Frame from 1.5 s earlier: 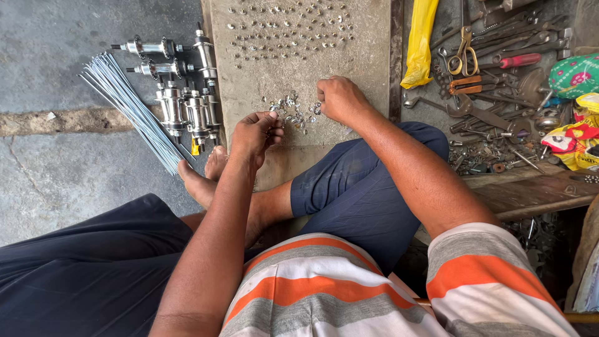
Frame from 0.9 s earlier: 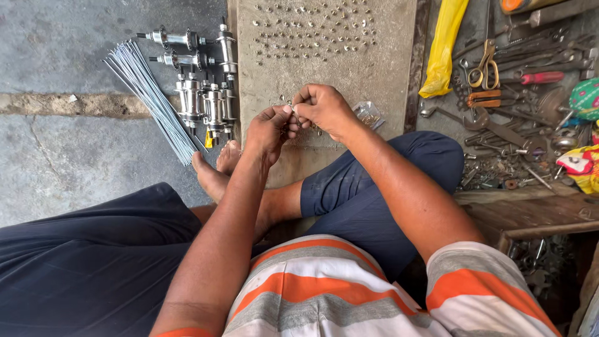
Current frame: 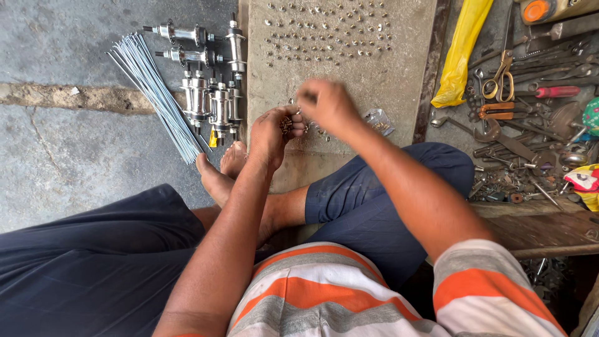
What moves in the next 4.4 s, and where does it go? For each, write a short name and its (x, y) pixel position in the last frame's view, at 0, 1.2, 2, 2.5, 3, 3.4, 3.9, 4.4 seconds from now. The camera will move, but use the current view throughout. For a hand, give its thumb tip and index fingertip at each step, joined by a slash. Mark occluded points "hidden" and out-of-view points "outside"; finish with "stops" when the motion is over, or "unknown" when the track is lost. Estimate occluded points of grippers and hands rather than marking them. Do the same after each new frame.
left hand: (281, 110)/(295, 111) (279, 106)/(281, 105) (269, 102)/(278, 107) (269, 104)/(281, 106) (277, 109)/(286, 106) (286, 109)/(289, 106) (275, 106)/(275, 105) (278, 105)/(281, 111)
right hand: (301, 99)/(301, 97) (296, 106)/(297, 103) (278, 111)/(277, 108) (280, 112)/(282, 108) (326, 44)/(325, 40) (329, 7)/(337, 1) (309, 109)/(307, 103) (299, 102)/(302, 99)

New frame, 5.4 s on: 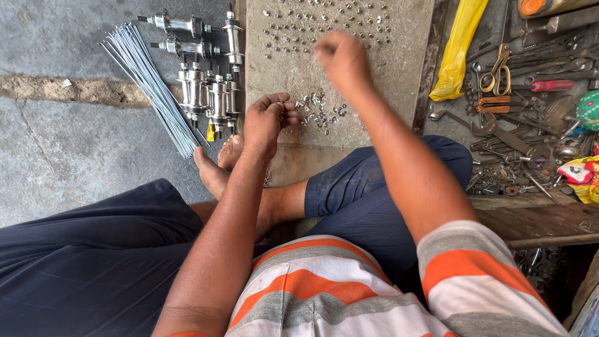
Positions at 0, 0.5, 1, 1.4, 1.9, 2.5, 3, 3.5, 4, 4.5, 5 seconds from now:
left hand: (280, 102)/(288, 96) (280, 98)/(282, 102) (282, 97)/(281, 98) (284, 97)/(288, 103) (281, 97)/(292, 105) (280, 98)/(281, 98) (283, 100)/(281, 96) (287, 98)/(290, 102) (284, 95)/(289, 100) (289, 102)/(294, 108) (283, 98)/(284, 98)
right hand: (318, 54)/(317, 52) (334, 16)/(344, 9) (308, 100)/(311, 96) (294, 101)/(295, 97) (298, 104)/(299, 100) (343, 25)/(345, 20) (308, 100)/(309, 95) (295, 98)/(293, 96) (292, 99)/(293, 97) (298, 106)/(298, 100) (327, 22)/(328, 19)

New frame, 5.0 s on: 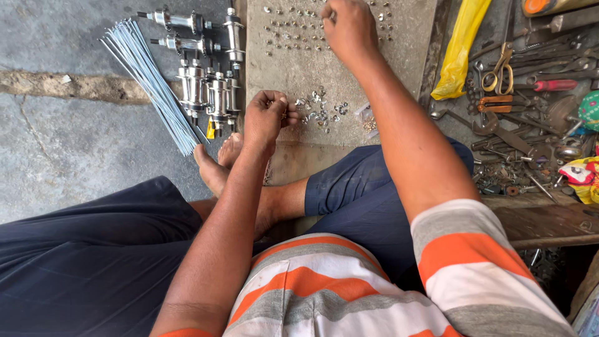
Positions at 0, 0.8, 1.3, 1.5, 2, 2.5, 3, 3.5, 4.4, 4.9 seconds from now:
right hand: (327, 21)/(329, 17) (299, 109)/(297, 100) (303, 90)/(302, 87) (304, 83)/(303, 79) (314, 80)/(315, 77) (492, 5)/(490, 17) (449, 24)/(454, 17) (394, 25)/(394, 21) (299, 94)/(303, 90) unknown

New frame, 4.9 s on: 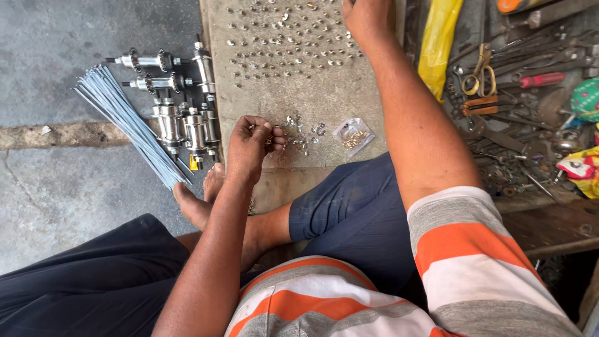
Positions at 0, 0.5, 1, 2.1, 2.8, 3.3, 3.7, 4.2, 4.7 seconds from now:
handful of brass spoke nipples: (268, 139) (270, 141) (259, 131) (262, 131) (268, 140) (258, 136) (255, 138) (264, 140) (269, 139)
left hand: (267, 125)/(267, 124) (273, 126)/(274, 125) (275, 129)/(272, 123) (275, 127)/(272, 120) (264, 125)/(265, 122) (257, 120)/(259, 115) (255, 124)/(257, 116) (264, 122)/(265, 122) (267, 120)/(270, 123)

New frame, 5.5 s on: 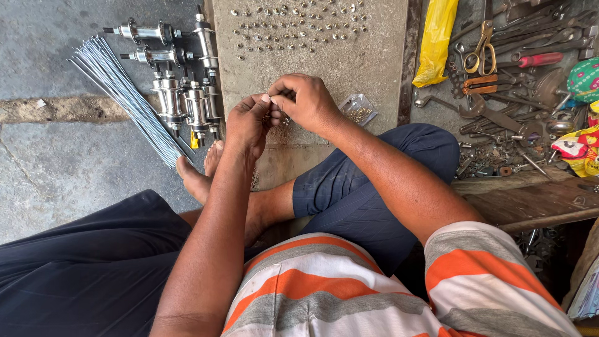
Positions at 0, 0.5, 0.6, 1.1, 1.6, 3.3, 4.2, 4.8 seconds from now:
left hand: (264, 95)/(271, 97) (266, 103)/(272, 97) (262, 100)/(266, 94) (261, 96)/(261, 100) (267, 102)/(266, 97) (257, 97)/(260, 102) (263, 103)/(264, 100) (266, 102)/(270, 104)
right hand: (274, 98)/(277, 94) outside unknown

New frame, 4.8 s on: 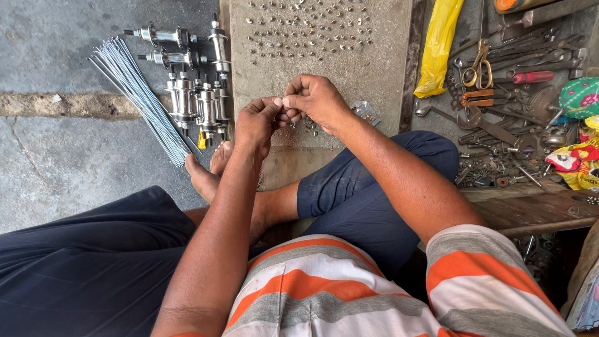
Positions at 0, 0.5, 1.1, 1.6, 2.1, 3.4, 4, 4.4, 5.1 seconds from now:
right hand: (285, 100)/(286, 97) (312, 72)/(312, 69) outside (321, 83)/(316, 77) (300, 96)/(301, 93) outside (302, 103)/(301, 96) (307, 92)/(310, 92) (433, 53)/(429, 52)

